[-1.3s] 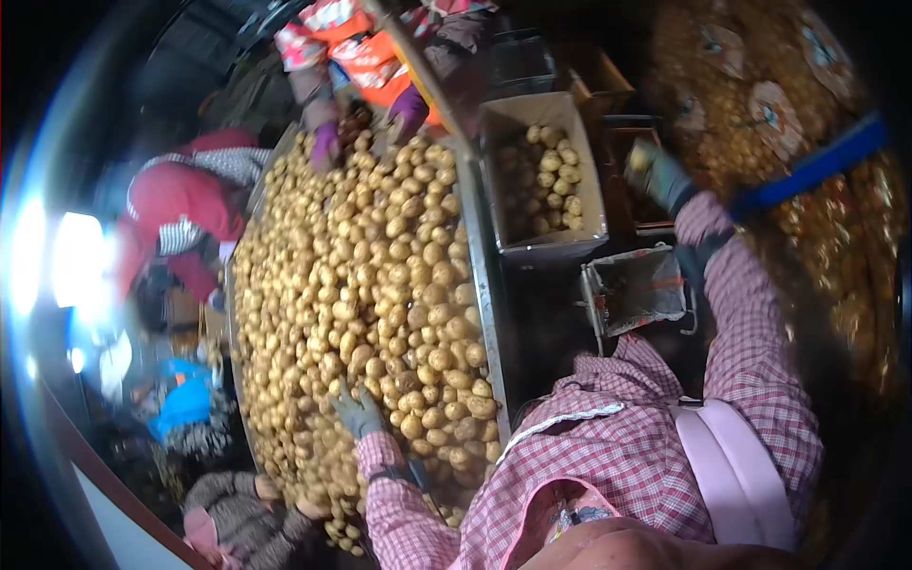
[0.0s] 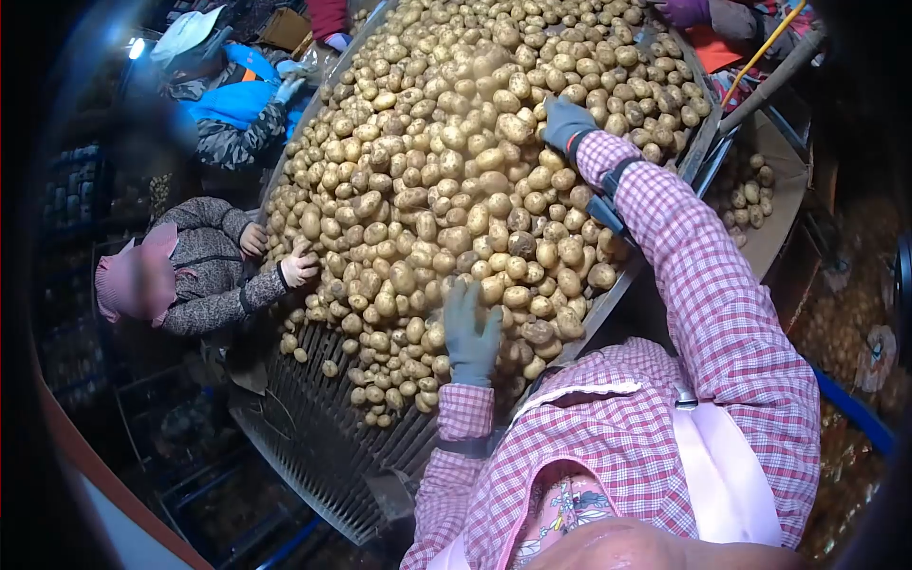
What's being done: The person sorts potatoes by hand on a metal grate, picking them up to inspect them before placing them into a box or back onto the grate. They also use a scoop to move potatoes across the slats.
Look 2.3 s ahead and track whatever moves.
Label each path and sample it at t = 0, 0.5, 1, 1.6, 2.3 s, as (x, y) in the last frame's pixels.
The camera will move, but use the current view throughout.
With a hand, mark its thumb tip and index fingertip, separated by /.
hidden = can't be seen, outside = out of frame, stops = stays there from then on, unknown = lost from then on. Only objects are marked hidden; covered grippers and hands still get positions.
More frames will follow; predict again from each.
oval yellow potato: (543, 111) (615, 146) (645, 203) (587, 260) (611, 322)
round tan potato: hidden hidden hidden (553, 227) (587, 289)
left hand: (497, 309)/(478, 282) (517, 209)/(511, 193) (561, 176)/(555, 160) (536, 231)/(543, 225) (563, 289)/(569, 277)
right hand: (547, 124)/(551, 102) (606, 132)/(594, 134) (629, 173)/(613, 176) (563, 222)/(543, 223) (585, 300)/(581, 268)

